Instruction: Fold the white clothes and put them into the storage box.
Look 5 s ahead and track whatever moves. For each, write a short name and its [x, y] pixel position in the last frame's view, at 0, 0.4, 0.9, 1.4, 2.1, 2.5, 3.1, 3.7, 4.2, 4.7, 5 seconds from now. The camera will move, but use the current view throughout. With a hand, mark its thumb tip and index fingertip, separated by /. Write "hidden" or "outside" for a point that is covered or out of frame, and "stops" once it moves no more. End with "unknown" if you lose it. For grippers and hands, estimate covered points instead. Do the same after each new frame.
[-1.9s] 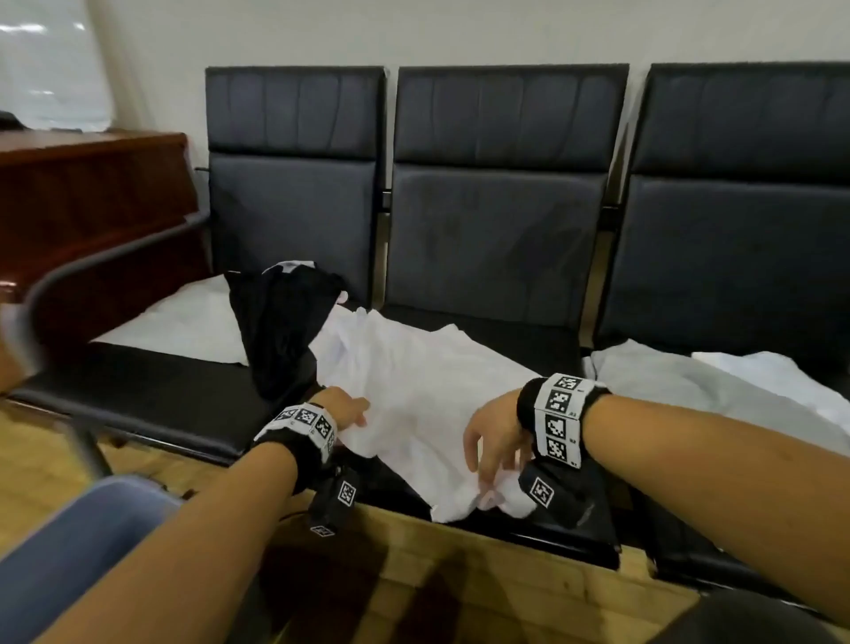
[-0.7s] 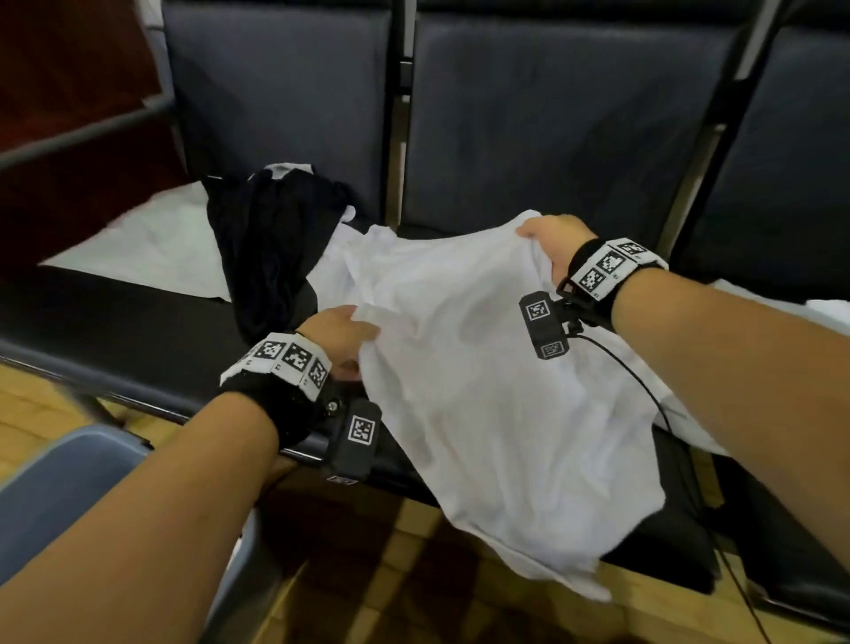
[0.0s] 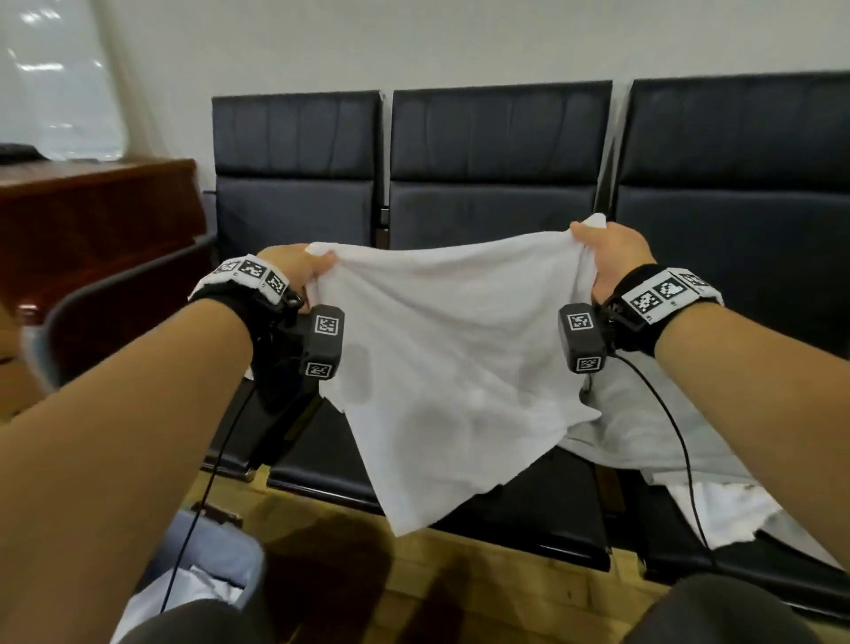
white tank top: [452, 359] [465, 344] [474, 327] [458, 336] [459, 298] [429, 410] [433, 425] [446, 445] [447, 458] [447, 416] [441, 407]
left hand: [344, 258]/[323, 264] [345, 223]/[347, 209] [352, 225]/[342, 211] [351, 245]/[346, 247] [337, 281]/[332, 277] [312, 448]/[307, 443] [366, 495]/[362, 430] [365, 338]/[358, 337] [372, 347]/[362, 339] [353, 311]/[346, 309] [341, 331]/[336, 331]
right hand: [568, 226]/[568, 234] [612, 212]/[617, 225] [631, 244]/[637, 243] [590, 250]/[596, 248] [586, 265]/[587, 268] [560, 446]/[560, 440] [481, 474]/[504, 440] [505, 349]/[522, 351] [513, 350]/[523, 348] [521, 307]/[528, 303] [529, 328]/[538, 327]

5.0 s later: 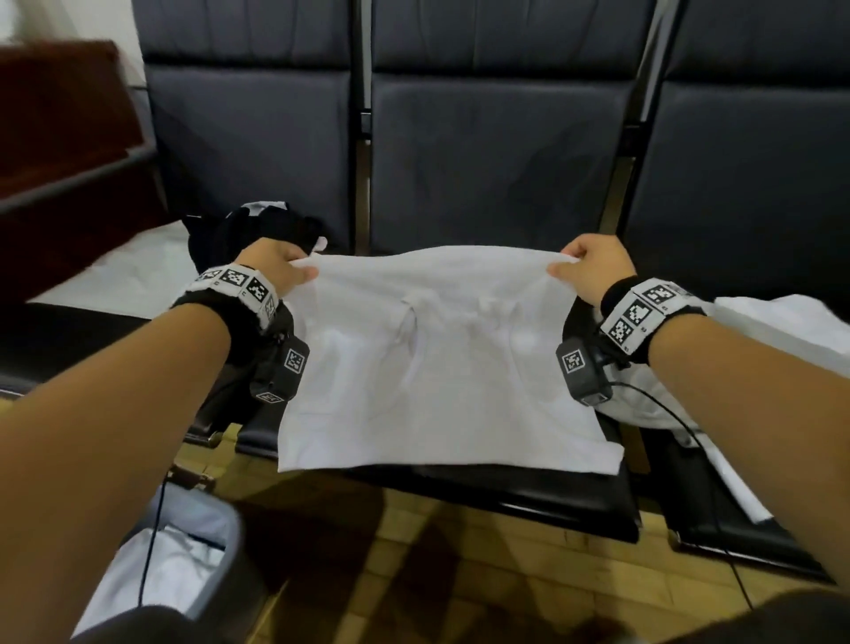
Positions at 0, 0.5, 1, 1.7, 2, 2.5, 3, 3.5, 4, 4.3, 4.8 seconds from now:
white tank top: [441, 361] [443, 430] [447, 430] [444, 419] [449, 430] [430, 429] [415, 417] [405, 425] [438, 423] [451, 422] [446, 363]
left hand: [315, 269]/[308, 269] [300, 376]/[308, 375] [332, 431]/[327, 412] [370, 428]/[378, 412] [349, 399]/[363, 393] [322, 403]/[283, 392] [309, 372]/[285, 359] [409, 329]/[396, 319] [382, 365]/[368, 378] [403, 359]/[375, 377] [428, 309]/[431, 320]
right hand: [550, 265]/[561, 264] [572, 379]/[581, 378] [563, 430]/[554, 411] [532, 403]/[524, 410] [537, 398]/[531, 402] [486, 418]/[490, 401] [422, 433]/[456, 400] [436, 374]/[430, 384] [480, 380]/[494, 381] [500, 402]/[517, 404] [484, 335]/[483, 346]

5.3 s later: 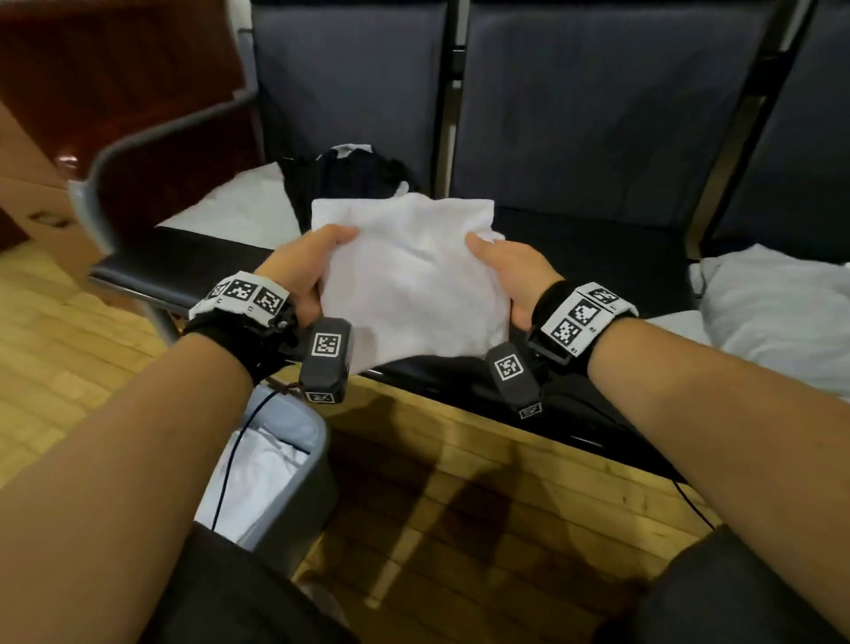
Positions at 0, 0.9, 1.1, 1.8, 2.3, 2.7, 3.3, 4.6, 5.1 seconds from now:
white tank top: [409, 279] [86, 541] [101, 584] [81, 582] [81, 582] hidden hidden hidden hidden
white tank top: [410, 232] [410, 232] [410, 232] [410, 232] [410, 232] [416, 248] [417, 245] [455, 314] [441, 291]
left hand: [361, 232]/[365, 244] [48, 542]/[55, 547] [57, 585]/[51, 609] [40, 468]/[40, 479] [238, 263]/[244, 270] [392, 258]/[388, 261] [409, 254]/[408, 251] [399, 259]/[393, 273] [407, 212]/[410, 231]
right hand: [465, 238]/[458, 250] [140, 483]/[171, 481] [142, 526]/[169, 516] [148, 403]/[170, 409] [316, 249]/[327, 256] [437, 249]/[448, 249] [444, 257]/[450, 250] [431, 290]/[461, 284] [440, 279]/[450, 285]

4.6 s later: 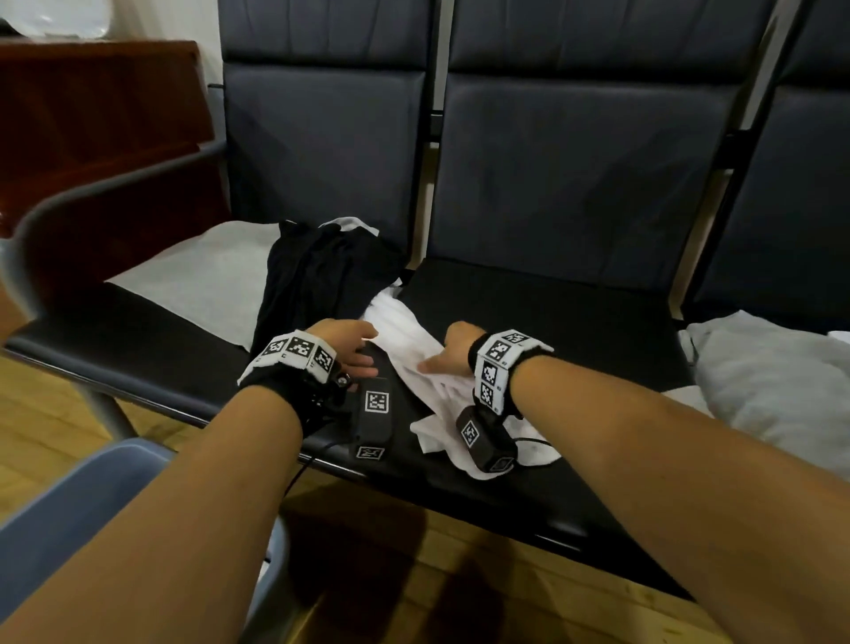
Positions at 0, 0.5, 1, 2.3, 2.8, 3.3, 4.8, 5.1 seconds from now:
white tank top: [438, 385] [424, 363] [460, 351] [471, 367] [510, 291] [520, 286] [457, 376] [457, 348]
left hand: [377, 333]/[370, 346] [387, 281]/[389, 299] [447, 258]/[470, 292] [474, 289]/[464, 297] [419, 107]/[417, 115] [440, 101]/[443, 106] [377, 311]/[376, 317] [367, 268]/[370, 280]
right hand: [414, 367]/[446, 357] [427, 366]/[438, 369] [475, 275]/[469, 279] [515, 360]/[536, 356] [624, 241]/[640, 228] [756, 204]/[712, 213] [555, 361]/[558, 370] [616, 266]/[613, 276]

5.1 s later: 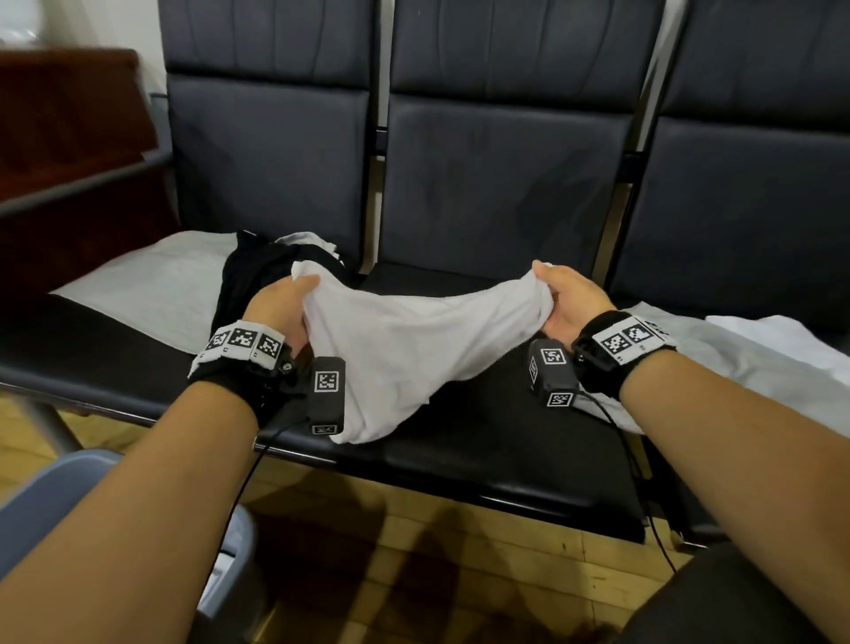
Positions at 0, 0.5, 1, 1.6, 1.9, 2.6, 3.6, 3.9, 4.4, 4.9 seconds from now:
white tank top: [405, 343] [459, 250] [490, 278] [481, 297] [469, 303] [463, 184] [434, 358] [445, 374] [452, 389] [449, 418]
left hand: [320, 274]/[323, 284] [302, 132]/[318, 149] [285, 87]/[281, 52] [312, 140]/[299, 140] [332, 161]/[322, 167] [325, 135]/[322, 141] [379, 425]/[349, 360] [375, 453]/[347, 382] [366, 304]/[344, 308] [368, 302]/[356, 290]
right hand: [529, 267]/[529, 276] [656, 151]/[619, 172] [728, 72]/[707, 101] [671, 177]/[676, 175] [621, 184]/[630, 184] [613, 149]/[618, 153] [484, 407]/[502, 367] [502, 434]/[527, 386] [512, 299]/[534, 297] [507, 301]/[511, 285]

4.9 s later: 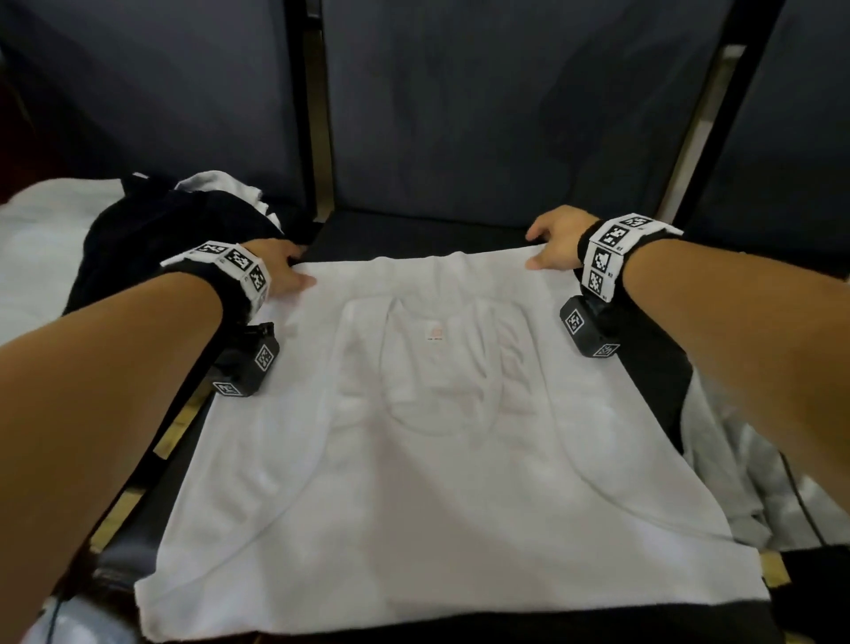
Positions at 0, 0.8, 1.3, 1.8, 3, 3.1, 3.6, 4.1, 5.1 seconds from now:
white tank top: [445, 445] [435, 376] [435, 428] [436, 484] [415, 440] [403, 448] [310, 526] [416, 482] [409, 472]
left hand: [313, 281]/[298, 260] [250, 196]/[242, 195] [154, 313]/[167, 307] [156, 513]/[171, 505] [226, 441]/[196, 415] [197, 438]/[185, 435] [249, 397]/[245, 391] [389, 389]/[391, 398] [330, 363]/[291, 381]
right hand: [527, 264]/[532, 236] [575, 174]/[576, 181] [679, 272]/[680, 286] [692, 464]/[690, 464] [415, 495]/[438, 416] [390, 495]/[418, 418] [330, 441]/[330, 470] [442, 432]/[476, 429] [493, 413]/[520, 422]

